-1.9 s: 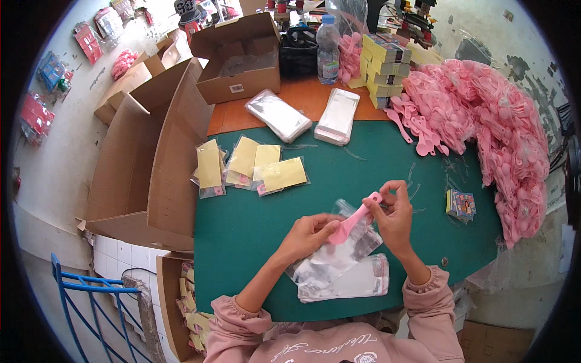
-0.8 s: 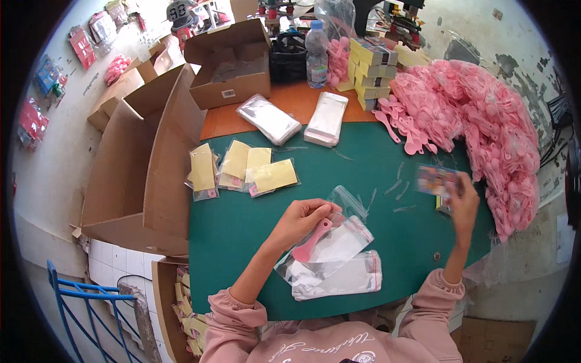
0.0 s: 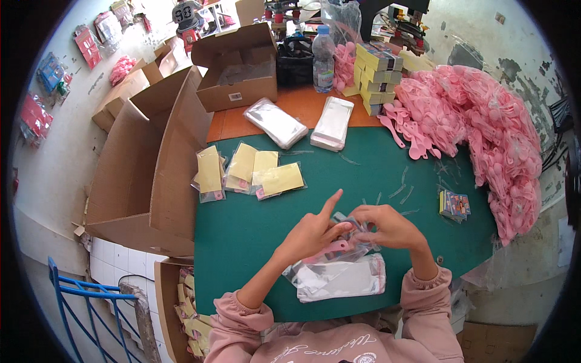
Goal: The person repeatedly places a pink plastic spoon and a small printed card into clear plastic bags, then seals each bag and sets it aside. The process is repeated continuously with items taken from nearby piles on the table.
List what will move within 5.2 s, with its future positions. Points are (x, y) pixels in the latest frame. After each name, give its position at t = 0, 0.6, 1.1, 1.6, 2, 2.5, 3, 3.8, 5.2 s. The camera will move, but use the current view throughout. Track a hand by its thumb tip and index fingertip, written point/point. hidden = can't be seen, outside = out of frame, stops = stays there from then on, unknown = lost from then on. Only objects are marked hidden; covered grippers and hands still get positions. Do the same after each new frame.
pink plastic spoon: (327, 250) (341, 219) (335, 213) (330, 209) (330, 210) (330, 211) (335, 208) (336, 217) (292, 194)
clear plastic bag: (325, 247) (341, 212) (322, 193) (322, 193) (321, 194) (325, 195) (328, 193) (329, 199) (287, 174)
printed card with yellow back: (350, 230) (337, 208) (321, 185) (322, 188) (320, 188) (325, 187) (328, 186) (328, 194) (286, 170)
pink plastic spoon: (391, 130) (391, 130) (391, 130) (391, 130) (391, 130) (391, 130) (391, 130) (391, 130) (383, 140)
left hand: (347, 228)/(342, 201) (318, 218)/(319, 192) (314, 220)/(312, 201) (312, 224)/(309, 204) (315, 226)/(305, 202) (315, 224)/(322, 216) (319, 224)/(325, 212) (321, 226)/(317, 223) (281, 205)/(278, 198)
right hand: (355, 233)/(356, 223) (359, 207)/(363, 206) (332, 235)/(330, 220) (320, 238)/(319, 231) (324, 238)/(326, 234) (387, 186)/(388, 170) (342, 221)/(343, 213) (345, 215)/(346, 216) (395, 153)/(398, 148)

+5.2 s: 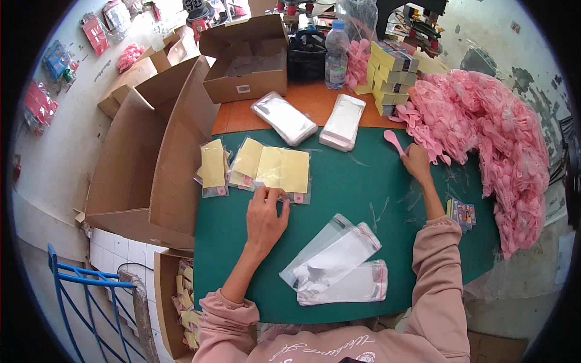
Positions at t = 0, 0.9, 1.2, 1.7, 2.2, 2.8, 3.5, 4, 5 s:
pink plastic spoon: (395, 142) (403, 161) stops
clear plastic bag: (315, 249) (315, 249) (315, 249) (328, 240) (325, 243) (334, 238) (317, 239) (329, 241) (329, 236)
thin clear plastic strips: (404, 201) (404, 201) (404, 201) (404, 201) (404, 201) (412, 204) (415, 196) (459, 183) (459, 183)
left hand: (287, 204)/(284, 197) (294, 211)/(301, 200) (283, 198)/(290, 187) (323, 234)/(327, 214) (329, 236)/(332, 221) (329, 238)/(335, 221) (320, 231)/(320, 222) (322, 233)/(319, 226) (318, 225)/(321, 219)
right hand: (405, 156)/(409, 152) (319, 224)/(303, 216) (363, 220)/(359, 207) (359, 159)/(348, 151) (420, 192)/(409, 179) (368, 191)/(366, 174) (401, 212)/(397, 191) (399, 203)/(390, 205) (429, 193)/(428, 193)

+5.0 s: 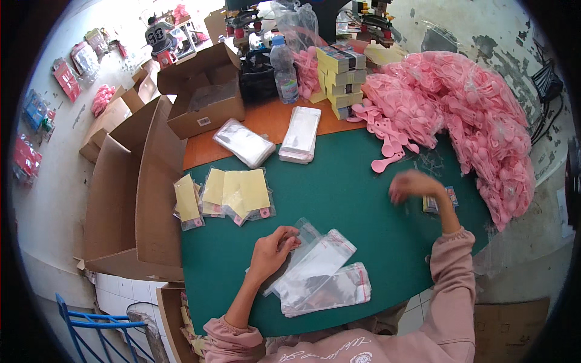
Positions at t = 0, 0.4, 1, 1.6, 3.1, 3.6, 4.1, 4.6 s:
pink plastic spoon: (387, 162) (386, 164) (328, 221) (323, 235) (293, 259) (291, 266) (310, 245) (319, 224)
clear plastic bag: (292, 250) (294, 254) (294, 258) (297, 257) (298, 255) (303, 255) (319, 234) (318, 207)
printed card with yellow back: (447, 197) (447, 197) (447, 197) (447, 197) (345, 221) (324, 245) (317, 232) (315, 196)
left hand: (292, 239)/(294, 232) (294, 240)/(297, 236) (305, 234)/(307, 231) (315, 236)/(315, 235) (316, 222)/(321, 233) (323, 232)/(326, 224) (297, 243)/(302, 223) (303, 237)/(297, 219)
right hand: (401, 185)/(401, 185) (392, 165)/(390, 157) (346, 211)/(346, 208) (333, 221)/(330, 211) (363, 205)/(367, 204) (330, 241)/(333, 232) (337, 234)/(342, 229) (325, 232)/(325, 218)

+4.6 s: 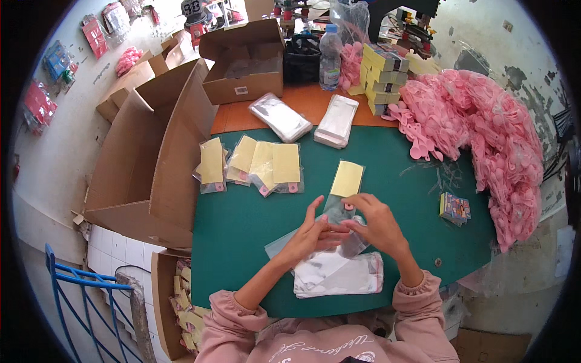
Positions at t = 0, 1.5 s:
printed card with yellow back: (347, 179) (338, 194)
left hand: (326, 219)/(321, 201) (324, 229)/(332, 221)
right hand: (350, 216)/(352, 203) (334, 244)/(336, 238)

